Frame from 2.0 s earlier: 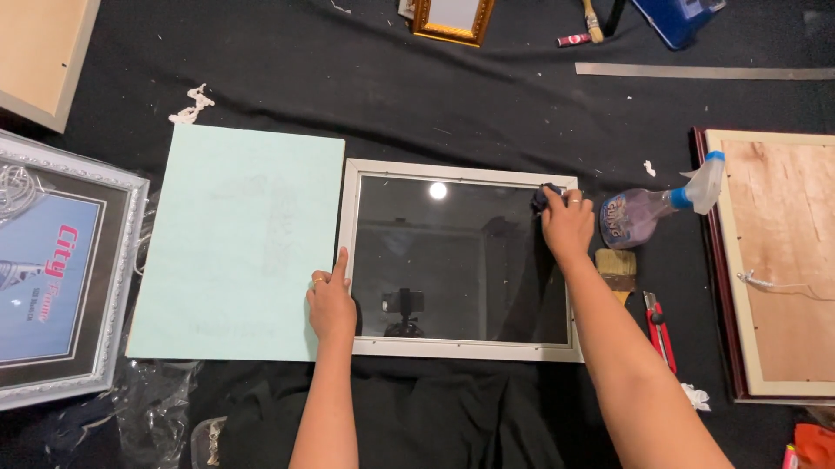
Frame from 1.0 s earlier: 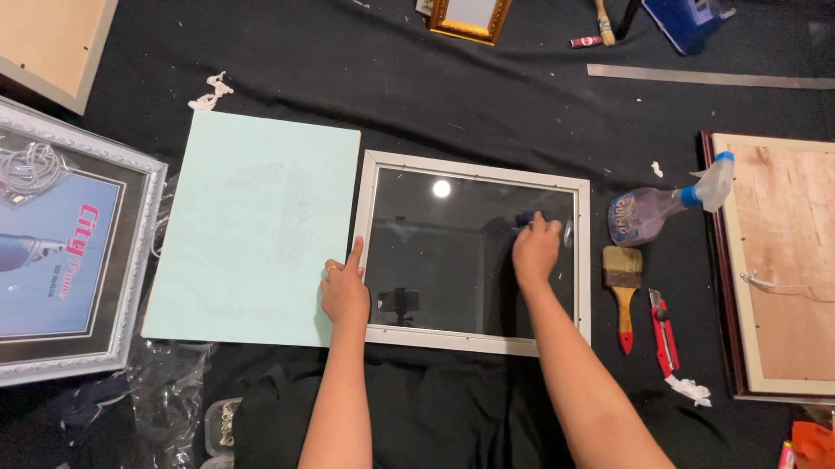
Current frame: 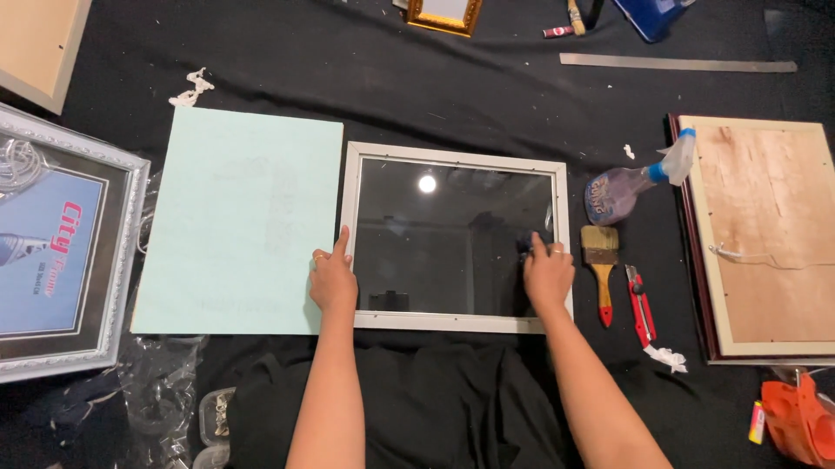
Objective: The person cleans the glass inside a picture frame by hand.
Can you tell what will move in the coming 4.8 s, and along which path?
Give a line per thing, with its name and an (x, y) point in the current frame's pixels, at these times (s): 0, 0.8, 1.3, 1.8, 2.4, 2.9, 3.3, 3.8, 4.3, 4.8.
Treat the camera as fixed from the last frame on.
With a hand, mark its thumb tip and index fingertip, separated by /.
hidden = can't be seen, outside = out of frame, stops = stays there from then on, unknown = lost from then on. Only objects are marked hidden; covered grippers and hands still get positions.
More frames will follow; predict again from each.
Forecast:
dark blue cleaning cloth: (530, 242) (377, 258) (393, 259) (428, 257) (509, 269) (361, 277) (477, 290) (451, 292) (417, 292) (443, 294)
left hand: (347, 259)/(344, 234) (347, 261)/(345, 235) (346, 261)/(343, 234) (341, 259)/(339, 234) (347, 268)/(345, 236) (346, 270)/(345, 233) (341, 270)/(340, 235) (340, 266)/(327, 246) (343, 268)/(332, 271) (347, 271)/(333, 275)
right hand: (533, 257)/(535, 236) (386, 272)/(379, 251) (394, 274)/(394, 252) (432, 274)/(430, 250) (510, 283)/(515, 263) (365, 289)/(357, 272) (491, 300)/(483, 289) (468, 300)/(455, 298) (434, 299)/(419, 295) (460, 305)/(446, 299)

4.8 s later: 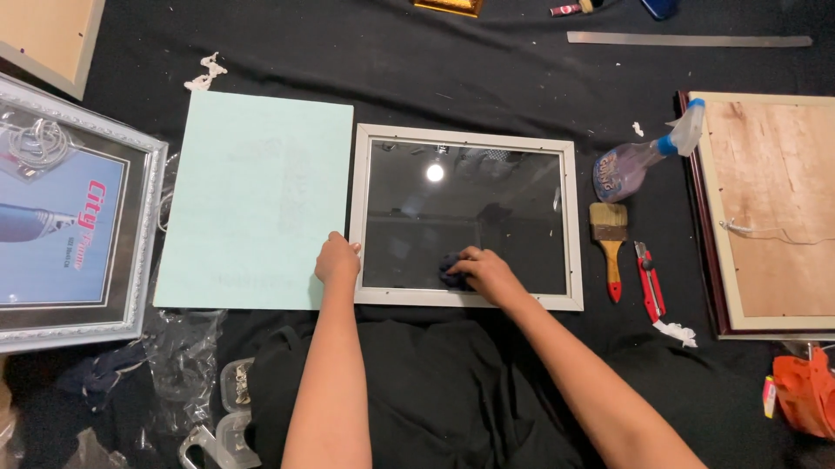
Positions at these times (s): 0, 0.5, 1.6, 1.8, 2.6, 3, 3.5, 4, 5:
dark blue cleaning cloth: (451, 268) (391, 276) (502, 267) (462, 262) (369, 247) (459, 259) (396, 262) (520, 269) (527, 271)
white picture frame with glass: (466, 216) (463, 215) (449, 217) (450, 212) (446, 207) (448, 207) (443, 213) (436, 214) (430, 216)
left hand: (357, 247)/(344, 252) (355, 246)/(342, 251) (356, 250)/(345, 242) (442, 257)/(442, 245) (383, 265)/(388, 259) (460, 276)/(465, 271) (392, 268)/(392, 256) (519, 278)/(523, 274) (529, 273)/(534, 276)
right hand: (468, 279)/(454, 273) (410, 280)/(398, 283) (509, 271)/(505, 255) (467, 275)/(464, 237) (551, 254)/(567, 250) (559, 255)/(568, 247) (550, 256)/(557, 245) (543, 261)/(554, 247) (540, 265)/(550, 249)

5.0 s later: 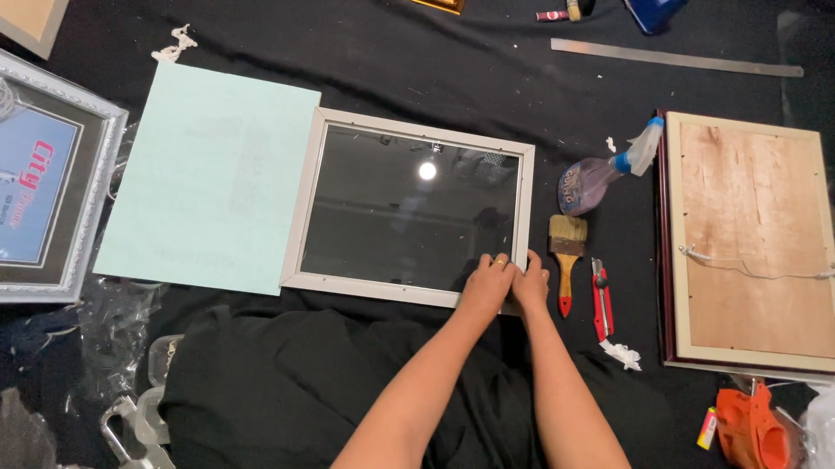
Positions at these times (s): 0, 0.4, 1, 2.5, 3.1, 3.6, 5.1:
dark blue cleaning cloth: (500, 271) (386, 253) (472, 260) (441, 216) (390, 203) (469, 208) (332, 138)
white picture frame with glass: (414, 207) (422, 210) (419, 211) (415, 223) (412, 227) (414, 224) (413, 218)
left hand: (502, 273)/(506, 276) (382, 265)/(394, 261) (471, 270)/(479, 266) (442, 225)/(449, 215) (400, 215)/(399, 202) (475, 215)/(478, 207) (334, 147)/(323, 132)

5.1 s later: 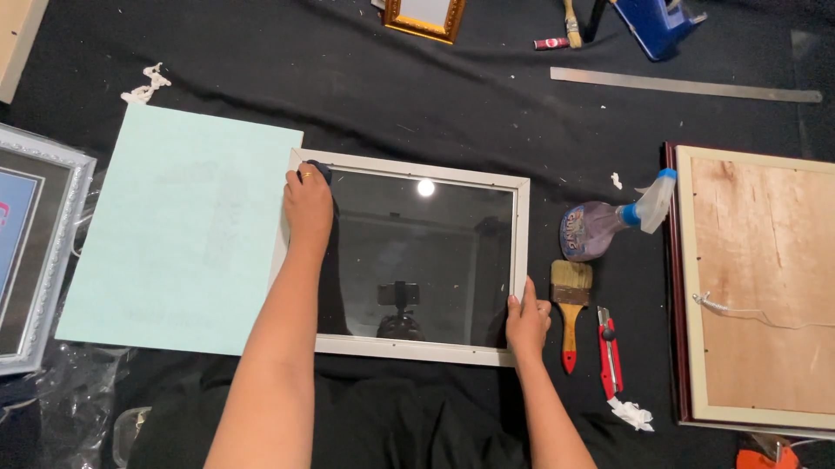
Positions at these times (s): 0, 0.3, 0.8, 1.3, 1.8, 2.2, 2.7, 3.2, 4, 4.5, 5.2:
dark blue cleaning cloth: (317, 173) (326, 173) (494, 206) (487, 327) (453, 197) (463, 336) (467, 203) (431, 322) (404, 336) (409, 193) (384, 264)
left hand: (320, 182)/(308, 168) (331, 182)/(327, 171) (496, 211)/(497, 203) (487, 336)/(496, 331) (446, 199)/(456, 190) (463, 342)/(473, 336) (461, 215)/(473, 200) (420, 324)/(436, 319) (384, 346)/(408, 333) (399, 199)/(409, 188) (373, 273)/(387, 261)

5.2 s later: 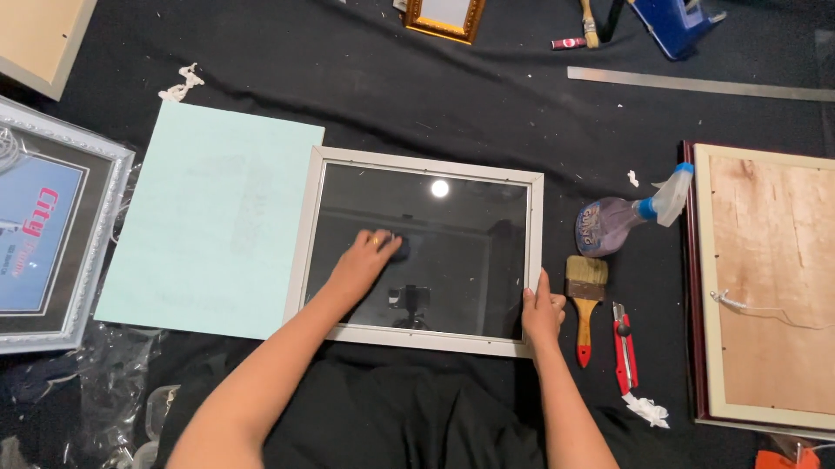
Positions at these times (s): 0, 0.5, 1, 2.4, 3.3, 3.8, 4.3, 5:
dark blue cleaning cloth: (394, 246) (402, 250) (394, 214) (383, 189) (363, 174) (344, 262) (359, 173) (346, 247)
left hand: (383, 255)/(397, 244) (384, 260)/(403, 249) (379, 225)/(395, 213) (369, 195)/(380, 187) (351, 179)/(358, 174) (329, 274)/(337, 265) (346, 178)/(350, 179) (343, 250)/(343, 245)

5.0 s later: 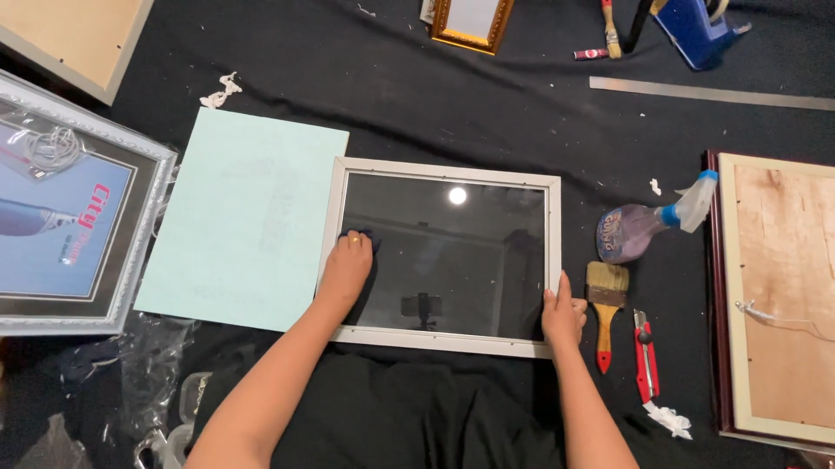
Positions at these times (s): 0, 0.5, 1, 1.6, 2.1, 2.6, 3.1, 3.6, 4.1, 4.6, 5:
dark blue cleaning cloth: (363, 242) (350, 326) (373, 218) (390, 248) (406, 247) (420, 227) (440, 283) (454, 205) (467, 323) (489, 202) (494, 345)
left hand: (360, 245)/(360, 241) (341, 329)/(342, 331) (363, 218)/(364, 221) (379, 255)/(387, 249) (393, 253)/(402, 247) (414, 233)/(417, 232) (430, 288)/(436, 281) (446, 211)/(450, 207) (460, 326)/(467, 323) (478, 209)/(484, 203) (485, 345)/(490, 342)
right hand: (551, 291)/(563, 274) (551, 302)/(561, 284) stops

